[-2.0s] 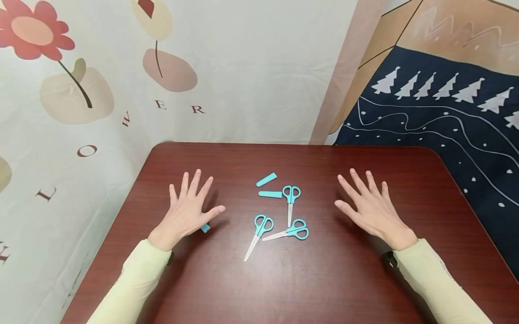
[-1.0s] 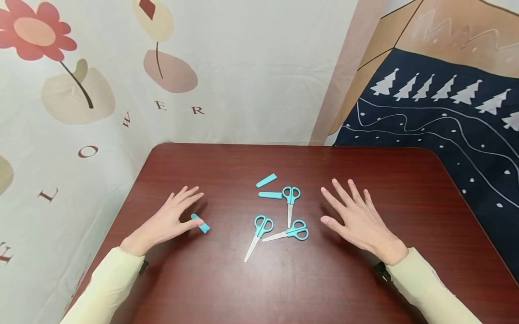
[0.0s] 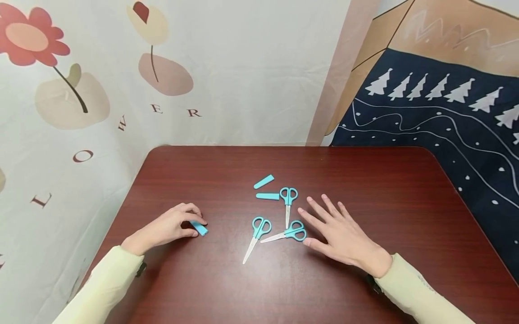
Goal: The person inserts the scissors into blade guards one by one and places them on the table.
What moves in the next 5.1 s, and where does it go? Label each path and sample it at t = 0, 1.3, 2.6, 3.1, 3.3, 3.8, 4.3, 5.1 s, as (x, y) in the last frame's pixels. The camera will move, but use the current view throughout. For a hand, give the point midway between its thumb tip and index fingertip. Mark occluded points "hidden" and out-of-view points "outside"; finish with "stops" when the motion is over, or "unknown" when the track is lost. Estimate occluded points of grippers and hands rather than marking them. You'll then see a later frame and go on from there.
turquoise-handled scissors: (286, 234) (286, 234) (297, 237) (303, 221) (304, 217) (302, 215) (300, 215) (295, 215)
turquoise blade guard: (198, 227) (202, 225) (244, 211) (251, 209) (253, 208) (258, 209) (261, 211) (264, 213)
left hand: (194, 231) (200, 230) (243, 213) (250, 211) (253, 211) (257, 213) (258, 213) (263, 215)
right hand: (295, 226) (283, 239) (296, 238) (300, 224) (300, 221) (298, 219) (295, 218) (292, 218)

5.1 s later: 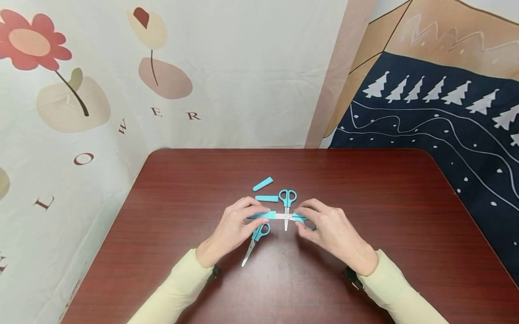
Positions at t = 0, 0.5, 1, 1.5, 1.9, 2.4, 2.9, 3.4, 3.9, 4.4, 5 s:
right hand: (290, 219) (287, 219) (286, 219) (285, 221) (283, 221) stops

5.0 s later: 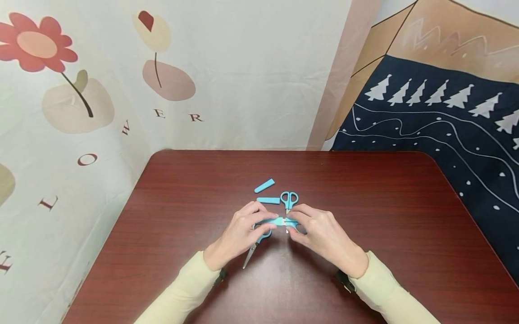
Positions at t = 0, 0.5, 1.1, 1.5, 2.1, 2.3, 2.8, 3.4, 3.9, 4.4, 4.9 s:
turquoise-handled scissors: (286, 222) (286, 222) (286, 222) (286, 222) (288, 224) (288, 225) (280, 221) (252, 207) (238, 197) (236, 192) (237, 190)
turquoise blade guard: (271, 221) (271, 222) (271, 222) (271, 222) (272, 226) (272, 227) (266, 221) (238, 209) (225, 198) (226, 193) (226, 188)
left hand: (270, 224) (270, 225) (271, 225) (271, 224) (272, 228) (269, 229) (261, 224) (235, 211) (221, 200) (220, 194) (221, 190)
right hand: (281, 224) (280, 224) (279, 224) (279, 224) (282, 225) (282, 226) (280, 220) (309, 213) (319, 211) (320, 214) (322, 214)

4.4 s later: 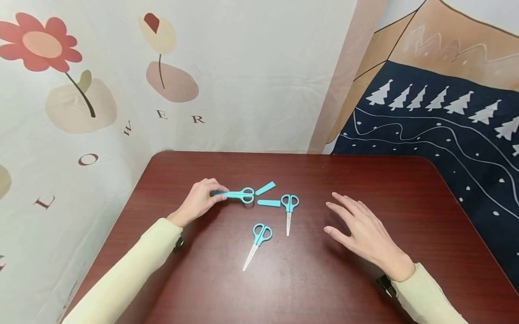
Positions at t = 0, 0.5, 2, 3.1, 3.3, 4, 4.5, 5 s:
turquoise-handled scissors: (289, 212) (289, 212) (289, 212) (293, 214) (298, 215) (307, 219) (312, 218) (318, 217)
left hand: (220, 196) (221, 191) (219, 195) (219, 211) (221, 211) (225, 212) (237, 213) (252, 208)
right hand: (320, 217) (323, 217) (293, 216) (284, 221) (290, 220) (299, 223) (305, 221) (313, 219)

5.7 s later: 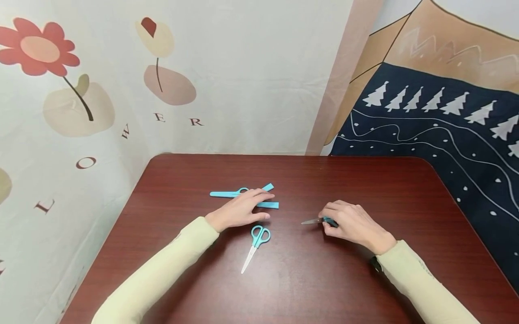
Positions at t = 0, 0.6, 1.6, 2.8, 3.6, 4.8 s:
turquoise-handled scissors: (323, 220) (323, 221) (320, 219) (311, 212) (304, 214) (299, 215)
left hand: (265, 207) (265, 204) (263, 205) (259, 208) (258, 215) (259, 217)
right hand: (317, 223) (317, 225) (313, 223) (304, 214) (296, 216) (290, 217)

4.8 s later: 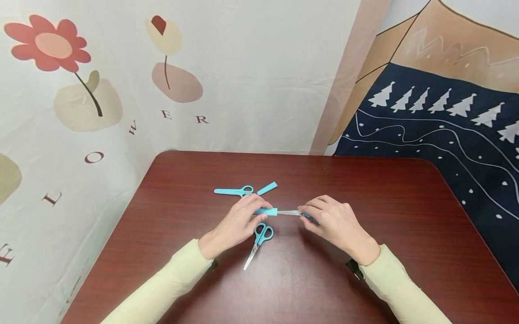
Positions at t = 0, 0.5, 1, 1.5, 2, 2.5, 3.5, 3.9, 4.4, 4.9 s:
turquoise-handled scissors: (302, 213) (297, 213) (294, 212) (292, 213) (291, 214) (291, 214) (289, 212) stops
right hand: (294, 215) (289, 215) (286, 214) (283, 214) (282, 215) (281, 216) (281, 213) (283, 212) stops

